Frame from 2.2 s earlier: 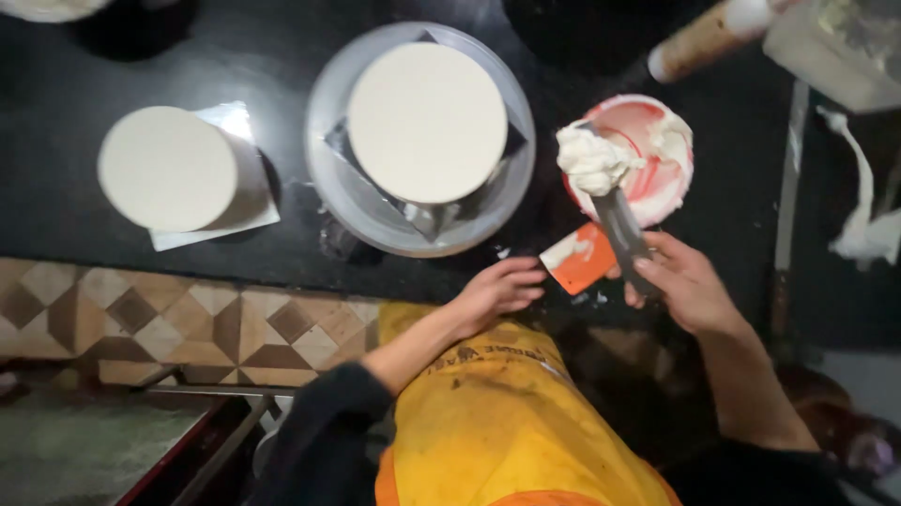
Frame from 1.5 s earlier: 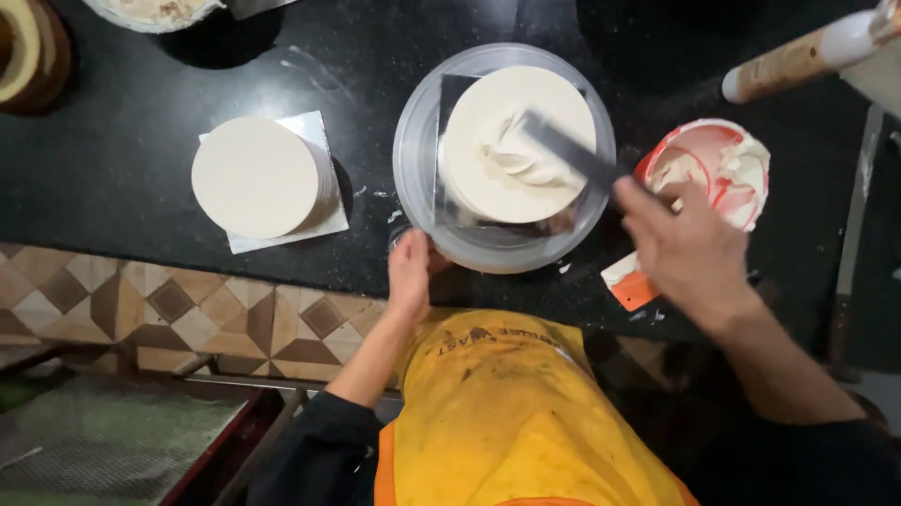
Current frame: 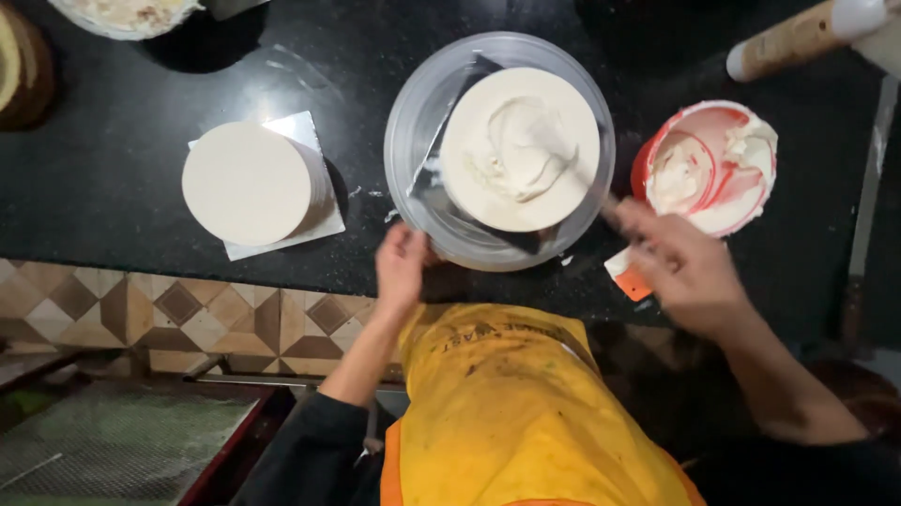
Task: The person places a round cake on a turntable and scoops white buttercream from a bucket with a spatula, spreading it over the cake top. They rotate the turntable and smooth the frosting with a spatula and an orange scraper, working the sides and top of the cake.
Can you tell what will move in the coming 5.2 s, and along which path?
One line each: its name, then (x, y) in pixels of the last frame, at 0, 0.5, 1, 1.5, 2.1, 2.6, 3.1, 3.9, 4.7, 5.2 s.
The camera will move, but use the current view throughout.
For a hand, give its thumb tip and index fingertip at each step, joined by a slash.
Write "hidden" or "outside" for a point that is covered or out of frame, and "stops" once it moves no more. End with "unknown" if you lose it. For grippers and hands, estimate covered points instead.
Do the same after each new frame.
metal icing spatula: (591, 190) (636, 138) (636, 139) (596, 170) (721, 165) (780, 214) (660, 266) (572, 182) (594, 184) (593, 187)
large white frosted cake on a board: (518, 149) (514, 147) (511, 153) (506, 141) (497, 162) (497, 162) (497, 162) (499, 152) (516, 158) (512, 153)
red buttercream bucket: (705, 167) (705, 167) (705, 167) (705, 167) (705, 167) (735, 194) (761, 196) (690, 142) stops
left hand: (426, 236)/(432, 236) (447, 244)/(426, 204) (420, 222)/(389, 186) (409, 217)/(414, 231) (438, 273)/(455, 279) (632, 192)/(621, 194) (637, 210)/(632, 208) (431, 243)/(440, 250) (449, 260)/(457, 266) (433, 252)/(441, 262)
right hand: (641, 248)/(638, 238) (611, 193)/(620, 158) (616, 198)/(617, 165) (623, 237)/(623, 190) (750, 226)/(735, 191) (819, 244)/(807, 230) (680, 296)/(667, 285) (609, 250)/(596, 208) (620, 247)/(612, 211) (622, 252)/(615, 219)

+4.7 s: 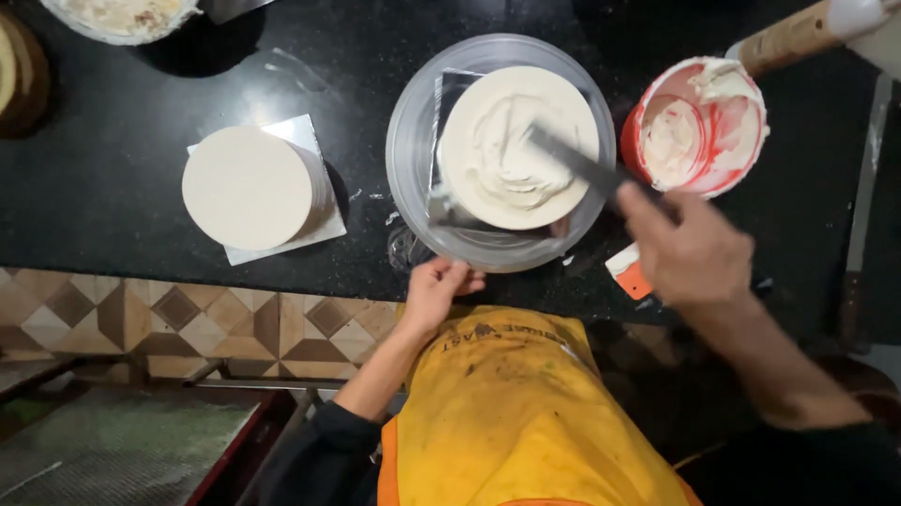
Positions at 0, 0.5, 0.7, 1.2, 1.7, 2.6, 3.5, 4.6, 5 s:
metal icing spatula: (597, 174) (593, 178) (607, 174) (580, 201) (575, 206) (572, 206) stops
left hand: (451, 256)/(459, 261) (435, 249)/(443, 258) (456, 262)/(466, 270) (436, 248)/(442, 254) (467, 271)/(474, 274) (451, 256)/(455, 270) (463, 272)/(470, 277) (425, 240)/(435, 247) (439, 248)/(438, 262)
right hand: (624, 238)/(615, 201) (626, 243)/(618, 210) (635, 242)/(629, 206) (623, 255)/(612, 217) (623, 254)/(608, 216) (619, 257)/(605, 219) stops

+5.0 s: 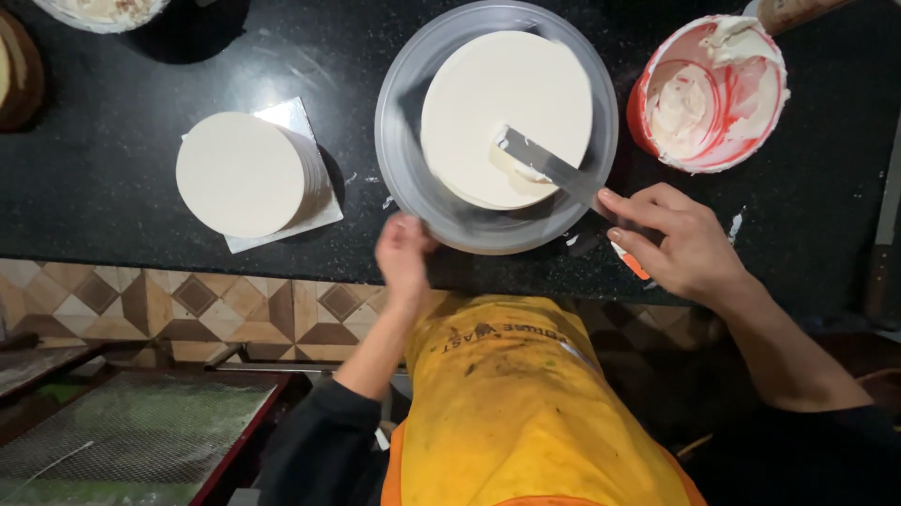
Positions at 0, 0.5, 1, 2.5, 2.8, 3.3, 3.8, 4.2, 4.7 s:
metal icing spatula: (572, 181) (573, 187) (559, 199) (340, 291) (453, 311) (767, 238) (793, 229) stops
large white frosted cake on a board: (505, 121) (509, 127) (504, 125) (417, 106) stops
round grey cake turntable: (496, 128) (494, 133) (496, 126) (420, 116) stops
red buttercream bucket: (707, 94) (707, 94) (707, 94) (707, 94) (707, 94) (707, 94) (707, 94) (707, 94) (801, 118)
orange plastic scraper: (631, 261) (631, 261) (631, 261) (631, 261) (631, 261) (631, 261) (720, 290) outside outside
small dark wiping cloth: (400, 234) (400, 234) (400, 234) (378, 281) (305, 257) (335, 250) (364, 244) (388, 239) (388, 239)
left hand: (441, 232)/(441, 246) (484, 267)/(491, 275) (442, 235)/(455, 242) (368, 276)/(372, 264) (313, 236)/(303, 234) (335, 208)/(318, 182) (381, 207)/(392, 208) (572, 203)/(572, 189) (628, 134)/(624, 112)
right hand: (615, 237)/(604, 197) (611, 242)/(600, 200) (599, 249)/(585, 210) (420, 293)/(414, 272) (535, 322)/(527, 303) (679, 268)/(700, 263) (640, 306)/(645, 305) (771, 194)/(792, 182) (763, 165)/(775, 139)

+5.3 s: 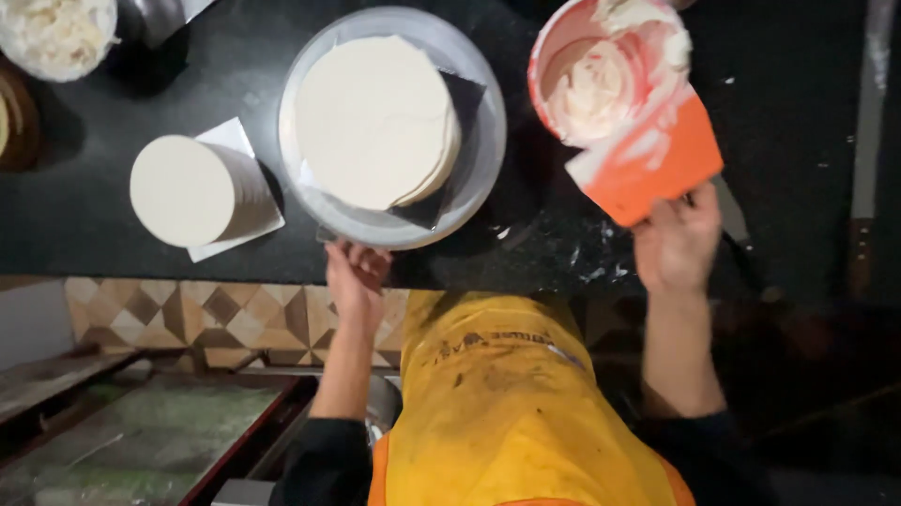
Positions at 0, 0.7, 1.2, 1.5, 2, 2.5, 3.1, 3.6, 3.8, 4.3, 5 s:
large white frosted cake on a board: (376, 122) (392, 135) (379, 131) (376, 133) (372, 138) (373, 133) (364, 140) stops
round grey cake turntable: (393, 128) (408, 143) (400, 145) (400, 144) (393, 145) (393, 145) (392, 149) stops
orange plastic scraper: (648, 157) (487, 148) (475, 173) (466, 179) (460, 176) (456, 176) (449, 184) (448, 185) stops
left hand: (336, 246)/(363, 235) (346, 240)/(361, 244) (384, 256)/(402, 263) (376, 256)/(390, 266) (372, 247)/(389, 265) (358, 244)/(371, 261) (347, 245)/(363, 263) (385, 262)/(398, 269) (344, 250)/(361, 261) (376, 264)/(390, 275) (373, 259)/(386, 274)
right hand: (657, 195)/(677, 171) (489, 173)/(494, 161) (478, 192)/(481, 178) (475, 200)/(476, 184) (471, 204)/(473, 186) (471, 206)/(472, 188) (468, 211)/(471, 193) (470, 213)/(471, 193) stops

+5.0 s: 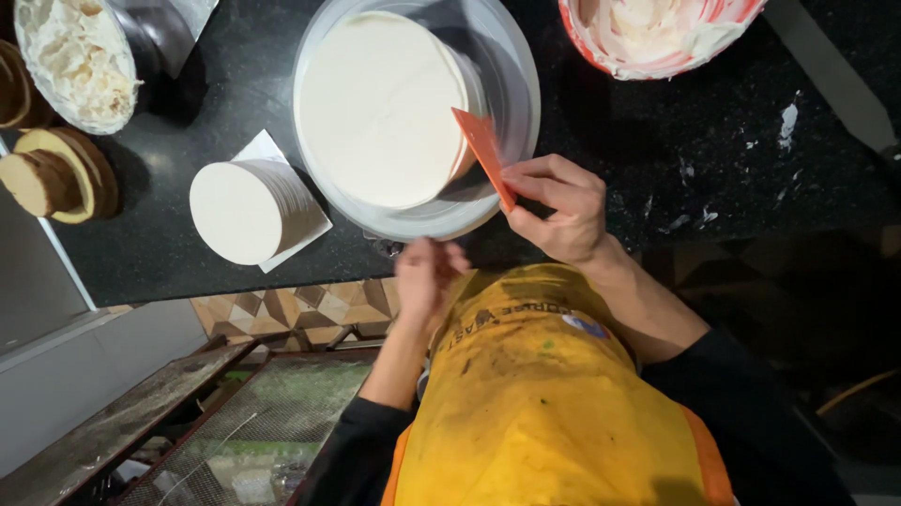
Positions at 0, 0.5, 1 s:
left hand: (422, 239)/(439, 251) (436, 245)/(457, 255) (390, 243)/(408, 253)

